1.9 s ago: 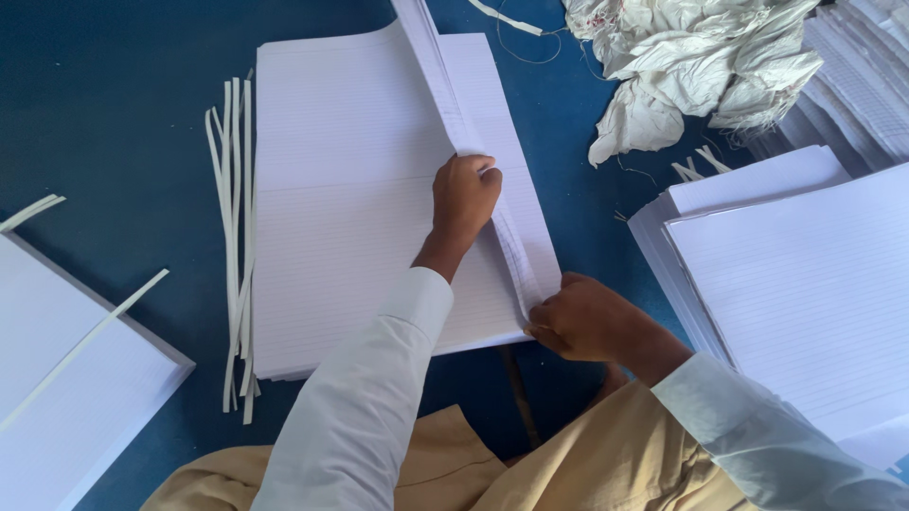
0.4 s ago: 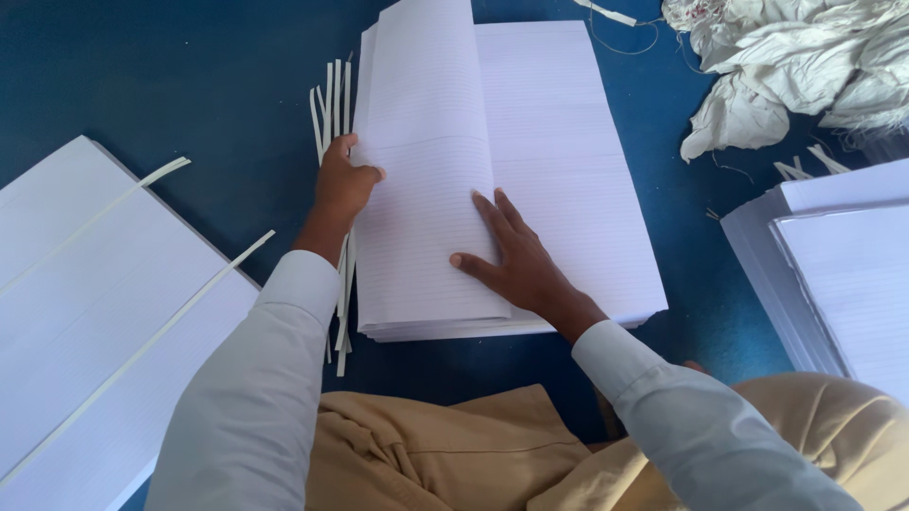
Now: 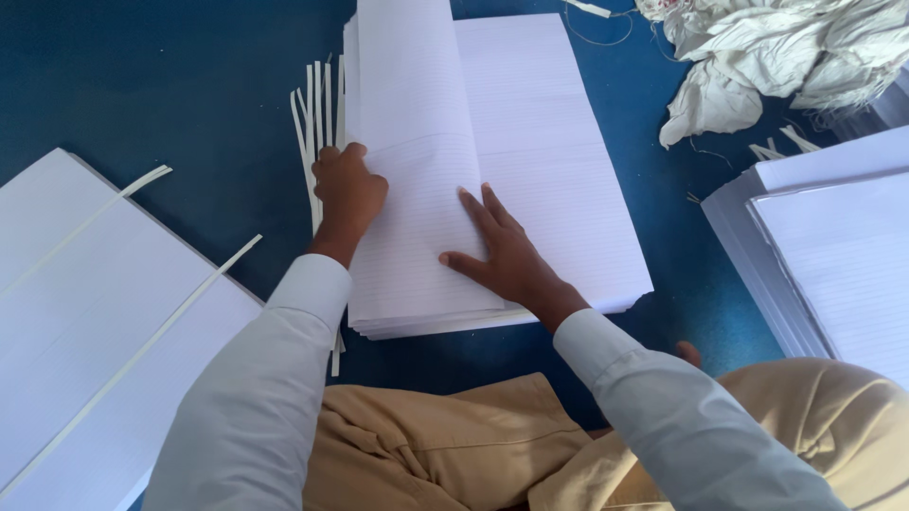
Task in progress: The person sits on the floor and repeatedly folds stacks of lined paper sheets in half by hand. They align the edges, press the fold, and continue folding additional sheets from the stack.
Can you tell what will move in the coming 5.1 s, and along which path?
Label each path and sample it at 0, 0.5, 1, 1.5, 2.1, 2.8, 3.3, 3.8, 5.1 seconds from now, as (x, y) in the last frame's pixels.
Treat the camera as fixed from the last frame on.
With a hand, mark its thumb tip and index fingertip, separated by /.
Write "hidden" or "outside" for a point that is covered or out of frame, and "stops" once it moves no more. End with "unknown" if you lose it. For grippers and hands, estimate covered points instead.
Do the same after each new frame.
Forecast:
left hand: (369, 183)/(358, 155) (519, 162)/(521, 149) (535, 163)/(538, 151) (561, 160)/(562, 155) (567, 175)/(561, 174) (565, 180)/(561, 176) (563, 183)/(560, 177) (561, 184)/(560, 175) (570, 168)/(559, 168)
right hand: (437, 259)/(462, 190) (436, 275)/(453, 214) (442, 261)/(471, 200) (532, 247)/(528, 236) (623, 249)/(636, 251) (627, 245)/(639, 240) (633, 253)/(639, 241) (629, 255)/(643, 233) (632, 259)/(647, 293)

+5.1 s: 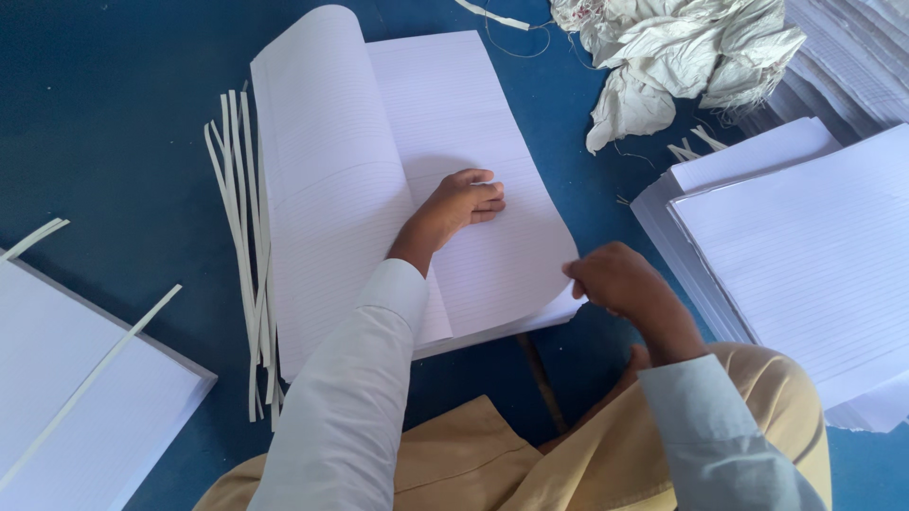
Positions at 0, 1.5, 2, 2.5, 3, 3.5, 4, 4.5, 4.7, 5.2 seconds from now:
batch of lined paper sheets: (469, 185) (476, 154) (476, 160) (480, 162) (485, 164) (484, 163) (481, 159) stops
left hand: (500, 182)/(491, 179) (417, 140)/(448, 163) (413, 143)/(445, 165) (424, 145)/(453, 162) (481, 154)/(465, 160) (485, 161)/(459, 158) (482, 176)/(436, 136) (490, 163)/(480, 158) (501, 166)/(480, 154) (495, 169)/(483, 154)
right hand: (570, 265)/(586, 296) (547, 318)/(557, 324) (550, 323)/(560, 326) stops

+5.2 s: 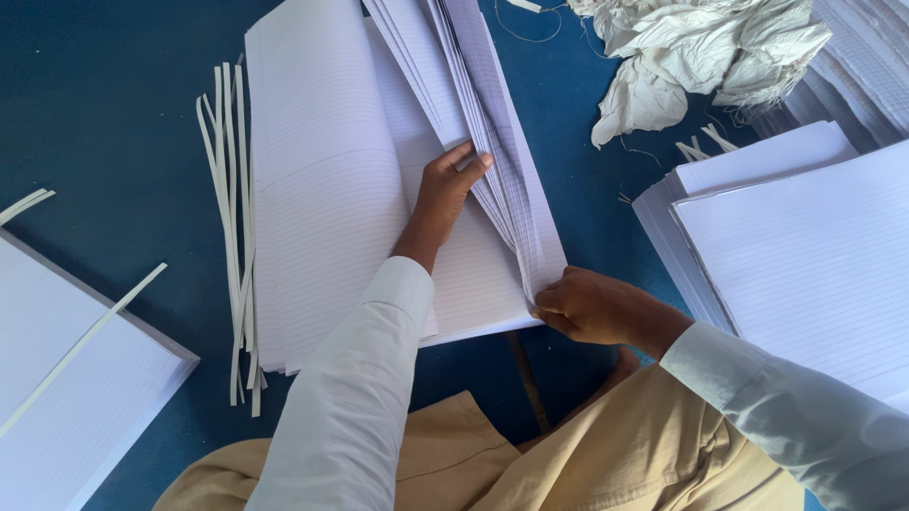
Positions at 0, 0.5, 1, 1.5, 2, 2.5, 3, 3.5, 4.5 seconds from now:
left hand: (492, 158)/(481, 142) (486, 156)/(486, 140) (497, 161)/(482, 145) (482, 170)/(454, 119) (498, 155)/(483, 142) (500, 162)/(487, 143) (488, 167)/(467, 124) (495, 160)/(489, 145) (491, 171)/(477, 129)

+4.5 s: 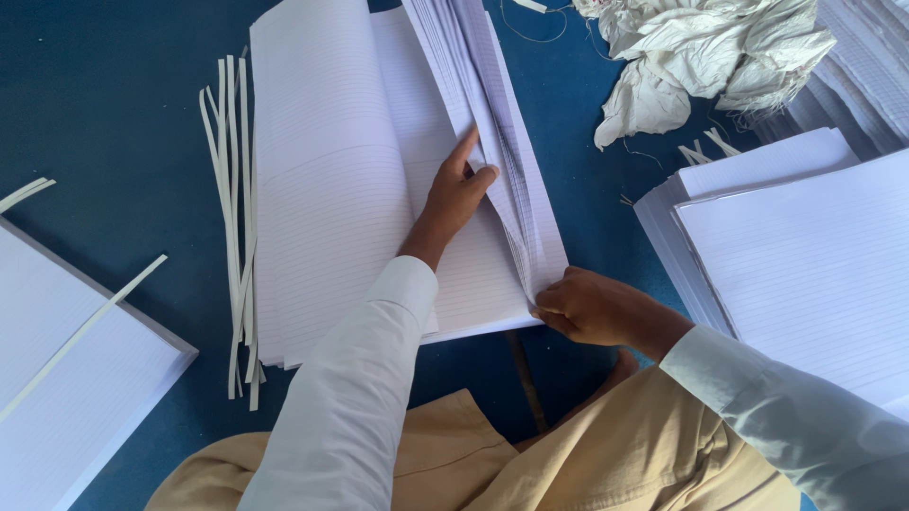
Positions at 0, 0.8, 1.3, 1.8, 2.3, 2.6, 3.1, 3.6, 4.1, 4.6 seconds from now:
left hand: (494, 170)/(481, 129) (509, 168)/(494, 143) (503, 172)/(499, 147) (493, 169)/(474, 111) (509, 162)/(495, 145) stops

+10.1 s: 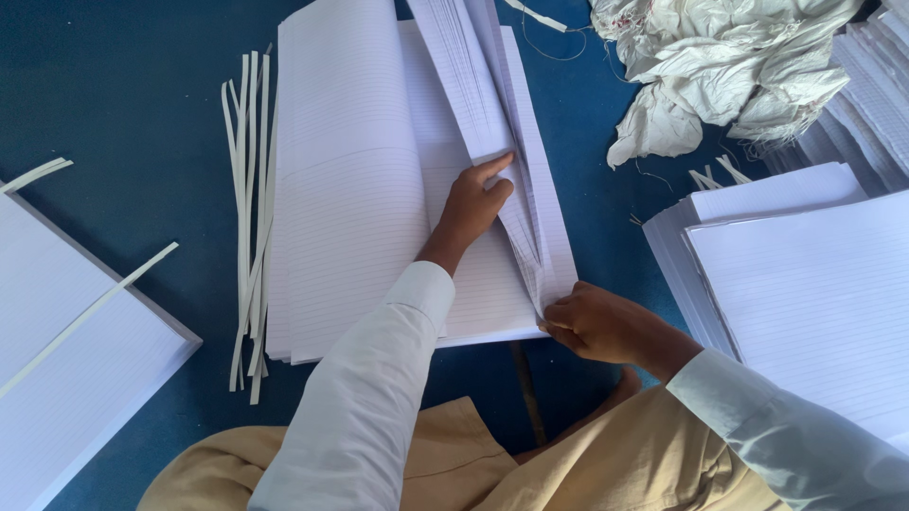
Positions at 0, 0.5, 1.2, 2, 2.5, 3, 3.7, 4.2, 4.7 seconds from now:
left hand: (506, 188)/(511, 159) (528, 181)/(510, 156) (522, 181)/(511, 154) (529, 177)/(515, 158) (528, 181)/(515, 157) (525, 182)/(516, 158) (513, 186)/(517, 164) (527, 185)/(519, 168) (519, 185)/(513, 190)

